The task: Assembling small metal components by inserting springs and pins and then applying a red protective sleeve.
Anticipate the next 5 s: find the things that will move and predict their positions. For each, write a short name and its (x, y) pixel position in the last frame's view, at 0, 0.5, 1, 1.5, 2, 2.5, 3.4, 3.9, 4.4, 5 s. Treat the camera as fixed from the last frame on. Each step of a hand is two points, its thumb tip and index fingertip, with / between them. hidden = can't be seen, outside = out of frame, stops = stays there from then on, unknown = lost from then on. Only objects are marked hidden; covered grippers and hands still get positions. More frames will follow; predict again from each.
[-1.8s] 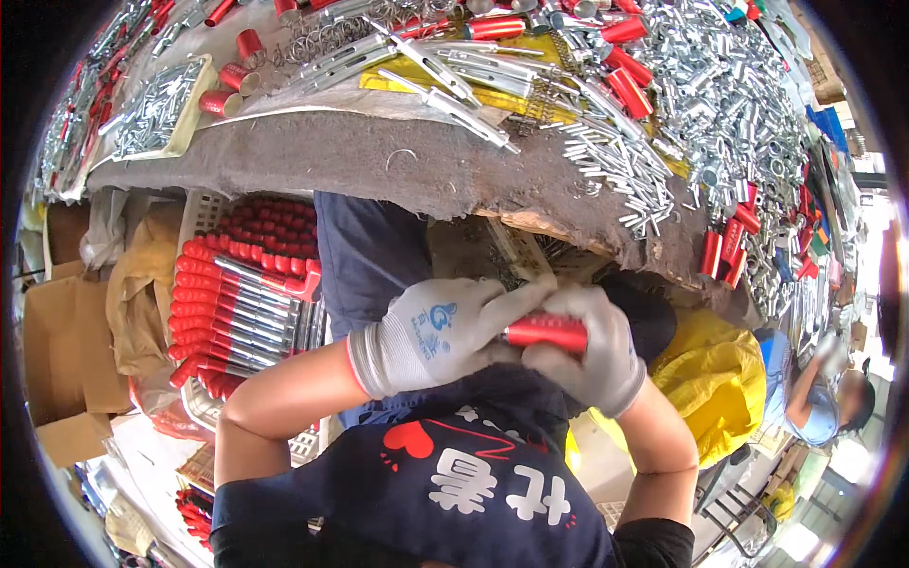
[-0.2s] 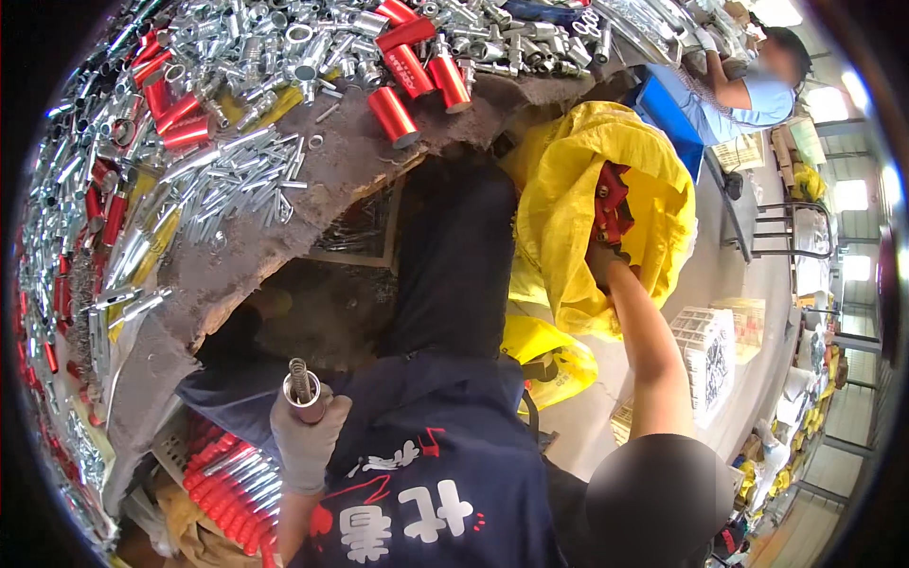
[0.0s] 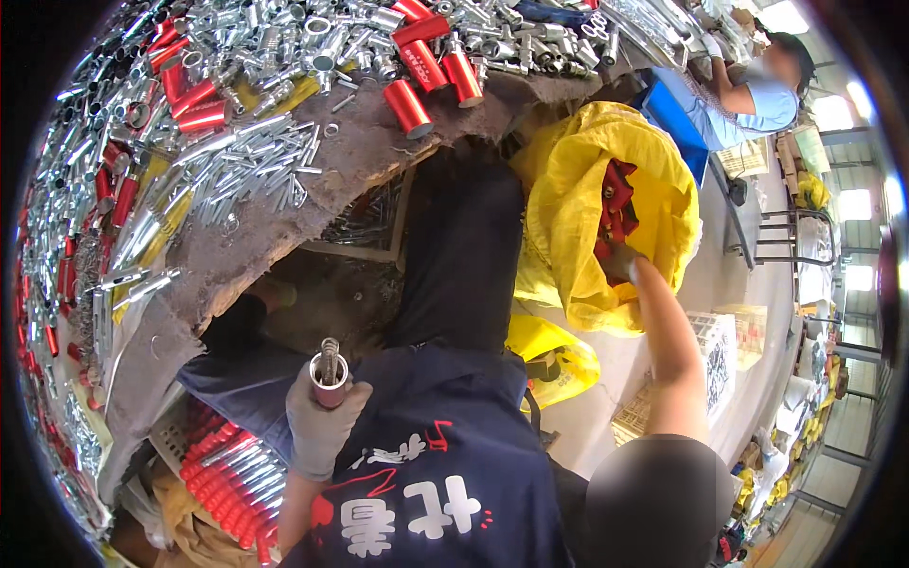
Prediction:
red metal sleeve: (331, 381) (355, 396) (325, 479) (303, 437) (323, 499) (277, 428) (307, 342) (287, 370) (191, 354) hidden
steel tool barrel: hidden (330, 419) (312, 484) (294, 452) (314, 503) (259, 446) (222, 384) (181, 378) (120, 365) (230, 331)
dark coil spring: (330, 358) (394, 362) hidden hidden hidden hidden hidden hidden hidden hidden
red pistol-grip handle: (611, 258) (494, 334) (330, 391) (336, 416) (293, 438) (324, 394) (382, 331) (358, 327) (307, 318) (256, 453)
left hand: (364, 387)/(342, 376) (360, 416)/(335, 406) (351, 514)/(336, 490) (305, 455)/(289, 447) (354, 535)/(345, 521) (266, 448)/(249, 435) (263, 372)/(256, 375) (316, 437)/(310, 428) (104, 423)/(98, 335) (213, 367)/(247, 299)
right hand: (586, 258)/(595, 239) (494, 360)/(463, 310) (377, 445)/(340, 484) (355, 429)/(301, 413) (342, 481)/(311, 498) (348, 430)/(310, 403) (336, 316)/(339, 319) (286, 364)/(281, 357) (298, 380)/(279, 279) (280, 100)/(265, 78)

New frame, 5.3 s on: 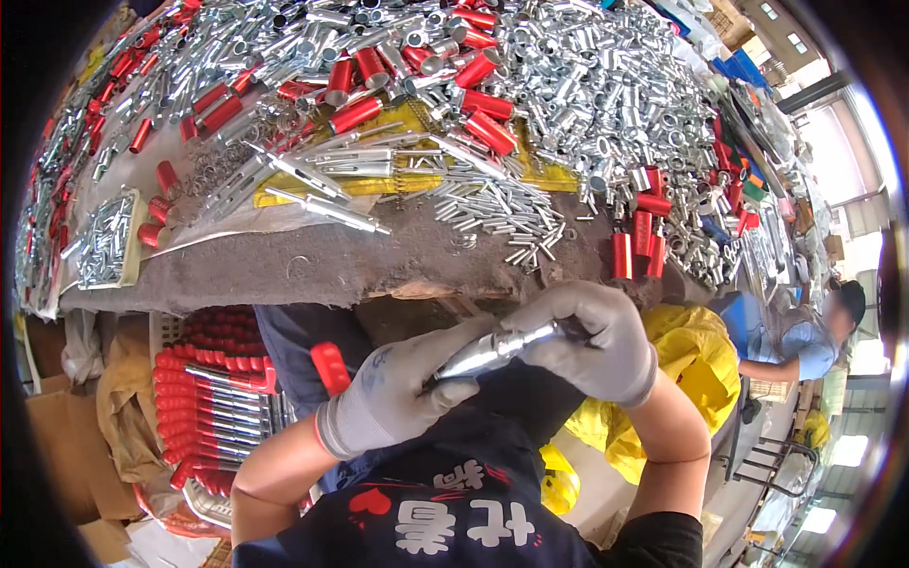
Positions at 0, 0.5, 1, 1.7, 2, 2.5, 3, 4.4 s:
steel tool barrel: (466, 361) (407, 379) (382, 390) (405, 433) (406, 438) (410, 439) (422, 436) (471, 359)
red pistol-grip handle: (331, 369) (292, 402) (280, 428) (271, 444) (272, 447) (276, 441) (279, 429) (515, 392)
steel nozzle tip: (528, 338) (451, 346) (424, 350) (459, 416) (461, 418) (465, 422) hidden hidden
ribbed steel collar: hidden hidden (557, 86) (440, 422) (442, 424) (443, 429) (454, 428) hidden
left hand: (484, 396)/(484, 316) (414, 401)/(418, 338) (398, 408)/(395, 350) (412, 449)/(426, 400) (409, 454)/(422, 406) (417, 453)/(430, 410) (423, 452)/(437, 412) (431, 332)/(442, 332)
right hand: (525, 354)/(518, 324) (564, 98)/(580, 82) (563, 97)/(549, 76) (455, 439)/(439, 401) (459, 441)/(448, 402) (456, 440)/(443, 407) (459, 440)/(452, 411) (482, 403)/(487, 383)

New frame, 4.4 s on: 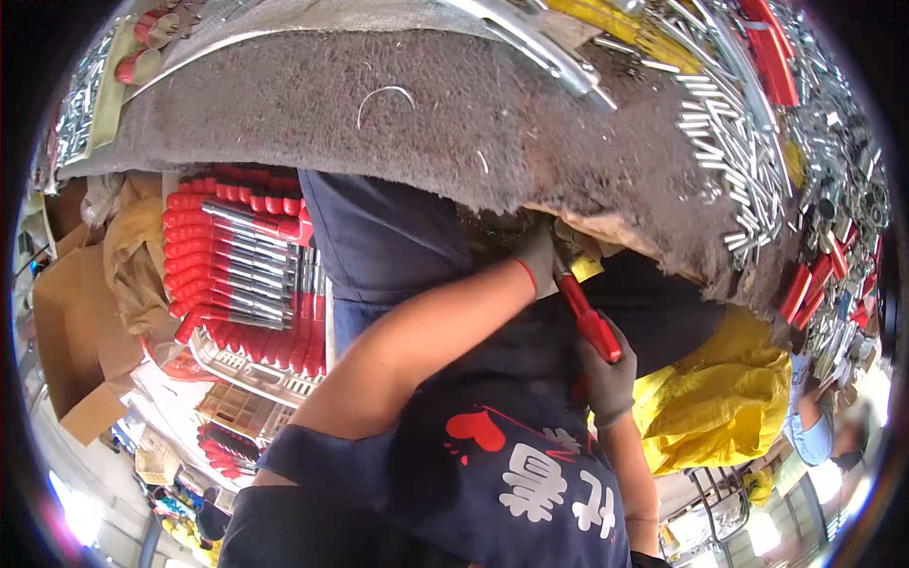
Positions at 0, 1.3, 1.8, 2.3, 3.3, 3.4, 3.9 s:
red metal sleeve: (572, 295) hidden (566, 375) hidden hidden hidden hidden
steel tool barrel: (555, 263) hidden (413, 332) (227, 266) hidden hidden hidden
red pistol-grip handle: (598, 338) hidden (664, 395) (285, 276) hidden hidden hidden
slotted steel inner rod: hidden hidden hidden hidden (831, 121) (848, 158) (824, 184)
left hand: (511, 204)/(523, 207) (559, 242)/(557, 239) (515, 388)/(545, 305) (265, 237)/(265, 256) unknown
right hand: (558, 337)/(568, 308) (516, 270)/(522, 254) (641, 471)/(611, 390) (488, 321)/(472, 243) (812, 163)/(811, 149) (831, 212)/(830, 191) (804, 248)/(800, 217)

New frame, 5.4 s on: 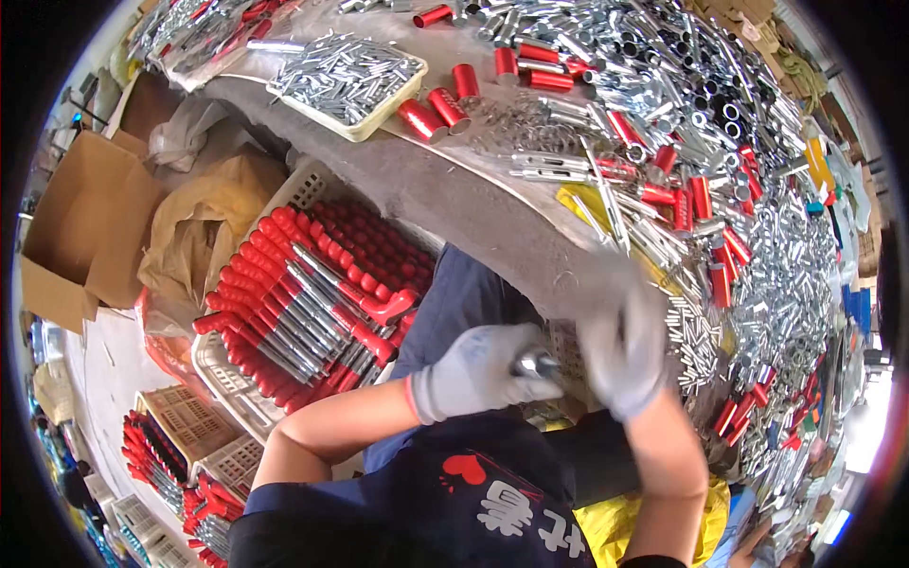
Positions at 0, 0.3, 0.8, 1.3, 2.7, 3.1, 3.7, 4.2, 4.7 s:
slotted steel inner rod: (547, 368) (533, 362) (505, 349) (607, 370) (532, 428) (548, 436) (536, 442) (524, 444) (515, 455)
steel tool barrel: (525, 365) (506, 341) (463, 313) (556, 330) (783, 336) (673, 390) (549, 421) (534, 428) (521, 442)
left hand: (549, 383)/(539, 367) (493, 326)/(518, 353) (427, 275)/(473, 305) (537, 287)/(556, 317) (537, 430)/(540, 424) (544, 448)/(551, 441) (570, 410)/(572, 399) (551, 406)/(556, 405) (541, 419)/(551, 415)
right hand: (586, 292)/(591, 278) (499, 109)/(512, 99) (747, 175)/(730, 161) (672, 392)/(656, 374) (779, 337)/(768, 291) (690, 395)/(677, 367) (587, 418)/(594, 411) (710, 319)/(716, 300) (539, 437)/(543, 431)

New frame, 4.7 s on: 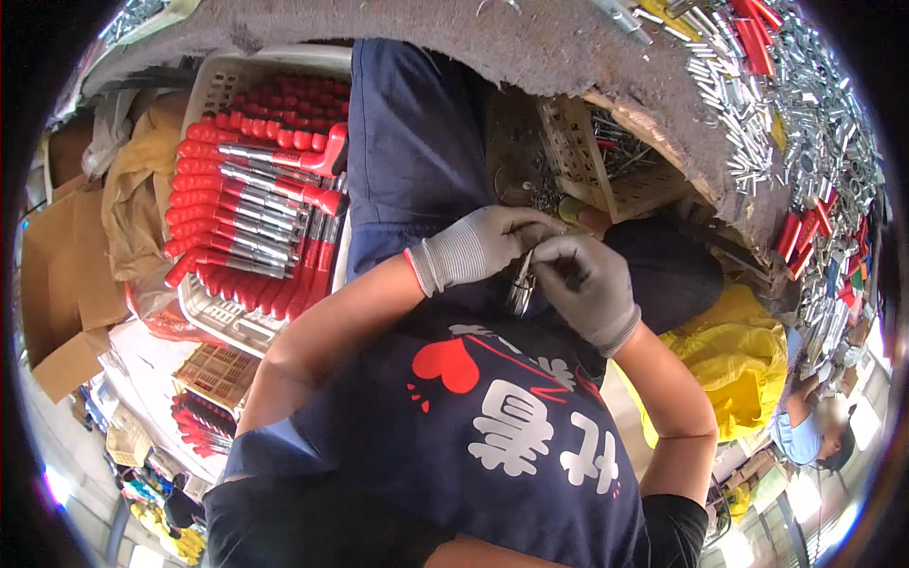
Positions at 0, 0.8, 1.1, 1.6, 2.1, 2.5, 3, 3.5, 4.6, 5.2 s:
slotted steel inner rod: (520, 294) (517, 289) (536, 275) hidden hidden hidden hidden hidden hidden hidden
steel tool barrel: (524, 274) (527, 236) (551, 211) (591, 241) (566, 242) (519, 199) (574, 244) hidden hidden (510, 278)
red metal sleeve: hidden hidden hidden (693, 242) (648, 245) (578, 157) (653, 267) (570, 261) (519, 254) (574, 296)
dark coil spring: hidden (682, 9) hidden hidden hidden (678, 19) (715, 301) (553, 229) (513, 213) (604, 301)
left hand: (544, 238)/(557, 231) (534, 252)/(538, 187) (545, 233)/(560, 227) (576, 270)/(578, 264) (590, 270)/(602, 203) (563, 220)/(549, 188) (596, 269)/(601, 242) (552, 280)/(557, 261) (514, 273)/(513, 258) (530, 297)/(527, 269)
right hand: (543, 265)/(546, 255) (582, 231)/(578, 214) outside (676, 249)/(719, 186) (640, 255)/(657, 210) (686, 11)/outside (703, 303)/(721, 284) (700, 367)/(697, 370) (705, 306)/(712, 308) (702, 414)/(735, 382)

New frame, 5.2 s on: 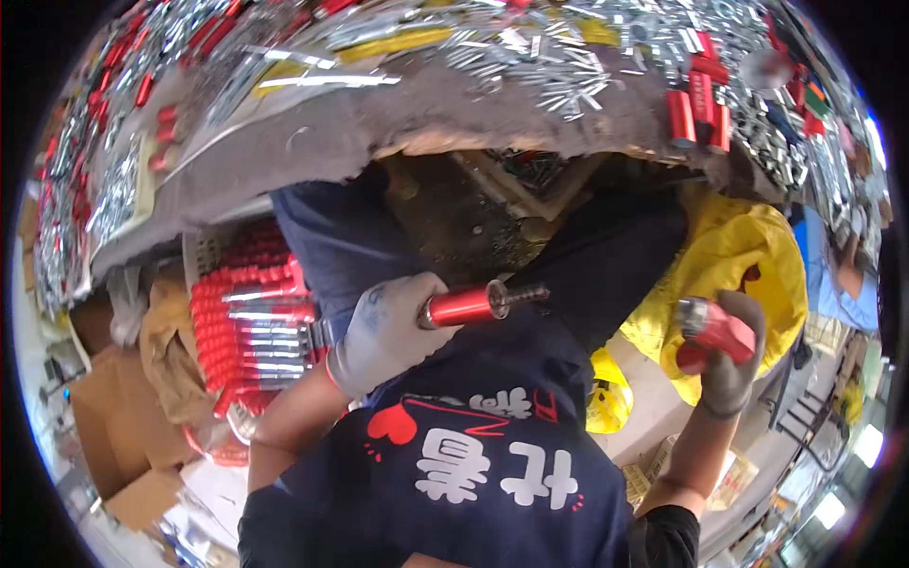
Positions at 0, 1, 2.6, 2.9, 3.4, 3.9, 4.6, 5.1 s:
steel tool barrel: (425, 315) (376, 371) (326, 218) (330, 252) (227, 132) (423, 197) (382, 236) (413, 298)
red metal sleeve: (466, 305) (412, 366) (426, 252) (432, 265) (292, 231) hidden hidden hidden
red pistol-grip handle: (714, 332) (517, 285) (500, 306) (508, 272) (313, 261) (294, 264) (283, 306) (278, 330)
steel nozzle tip: hidden hidden hidden hidden hidden (527, 62) (429, 192) (470, 265)
ribbed steel collar: hidden hidden hidden hidden hidden hidden outside (516, 248)
left hand: (451, 323)/(435, 302) (404, 410)/(391, 369) (386, 243)/(377, 232) (394, 263)/(396, 247) (177, 157)/(295, 98) (436, 224)/(443, 159) (399, 257)/(393, 188) (421, 329)/(427, 257)
right hand: (697, 350)/(722, 295) (517, 347)/(465, 348) (496, 270)/(479, 265) (495, 305)/(484, 260) outside (553, 28)/(525, 23) outside (525, 277)/(479, 231)

